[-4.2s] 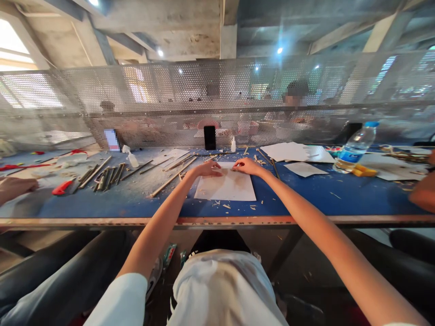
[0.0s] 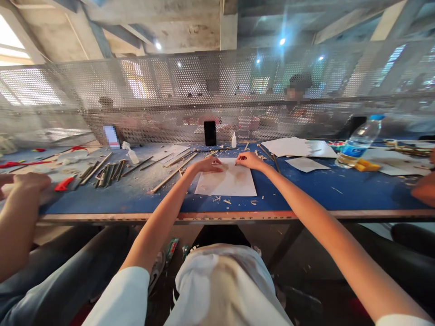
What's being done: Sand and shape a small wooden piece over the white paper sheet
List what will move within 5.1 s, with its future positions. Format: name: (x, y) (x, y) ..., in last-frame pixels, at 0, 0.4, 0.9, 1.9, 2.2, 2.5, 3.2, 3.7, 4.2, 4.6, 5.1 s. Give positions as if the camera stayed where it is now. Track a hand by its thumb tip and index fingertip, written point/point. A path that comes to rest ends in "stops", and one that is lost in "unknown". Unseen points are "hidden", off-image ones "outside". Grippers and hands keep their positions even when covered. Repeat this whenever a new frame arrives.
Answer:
left hand: (221, 172)/(221, 165) (221, 171)/(221, 165) (221, 172)/(221, 165) (222, 171)/(221, 165) (221, 171)/(221, 165) (221, 171)/(221, 165) (221, 171)/(221, 165) (226, 164)/(227, 160) (228, 163)/(230, 161) (231, 165)/(232, 160) (230, 164)/(231, 164)

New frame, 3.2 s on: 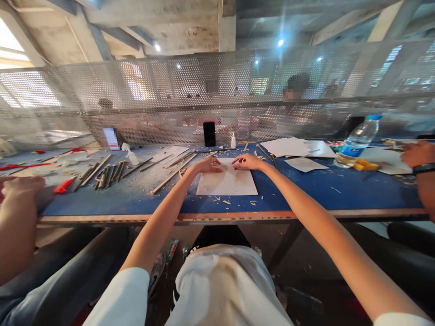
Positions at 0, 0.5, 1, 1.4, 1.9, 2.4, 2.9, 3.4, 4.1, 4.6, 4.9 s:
small wooden piece: (233, 164) (236, 164) (234, 164) (232, 161) (233, 161) (239, 157) (233, 160) (231, 161) (231, 165) stops
left hand: (220, 172)/(220, 166) (226, 165)/(227, 160) (228, 163)/(229, 162) (231, 165)/(231, 161) (230, 164)/(231, 165) (234, 171)/(235, 170) (231, 161)/(231, 160) (229, 162)/(232, 160) (228, 167)/(231, 166) (226, 164)/(228, 164) (229, 170)/(228, 169)
right hand: (233, 167)/(232, 166) (234, 165)/(235, 167) (233, 168)/(234, 167) (232, 160)/(234, 164) (234, 160)/(237, 162) (237, 157)/(240, 157) (233, 160)/(234, 164) (233, 163)/(234, 164) (233, 168)/(232, 166) stops

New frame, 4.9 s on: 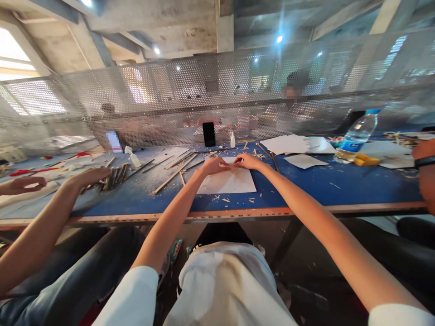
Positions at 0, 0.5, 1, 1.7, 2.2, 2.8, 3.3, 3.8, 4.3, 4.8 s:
left hand: (229, 168)/(228, 168) (230, 167)/(229, 167) (229, 167)/(229, 169) (228, 168)/(229, 167) (229, 167)/(229, 168) (228, 168)/(230, 167) (229, 168)/(229, 167) (229, 168)/(229, 166) (227, 171)/(227, 162) (223, 177)/(223, 163)

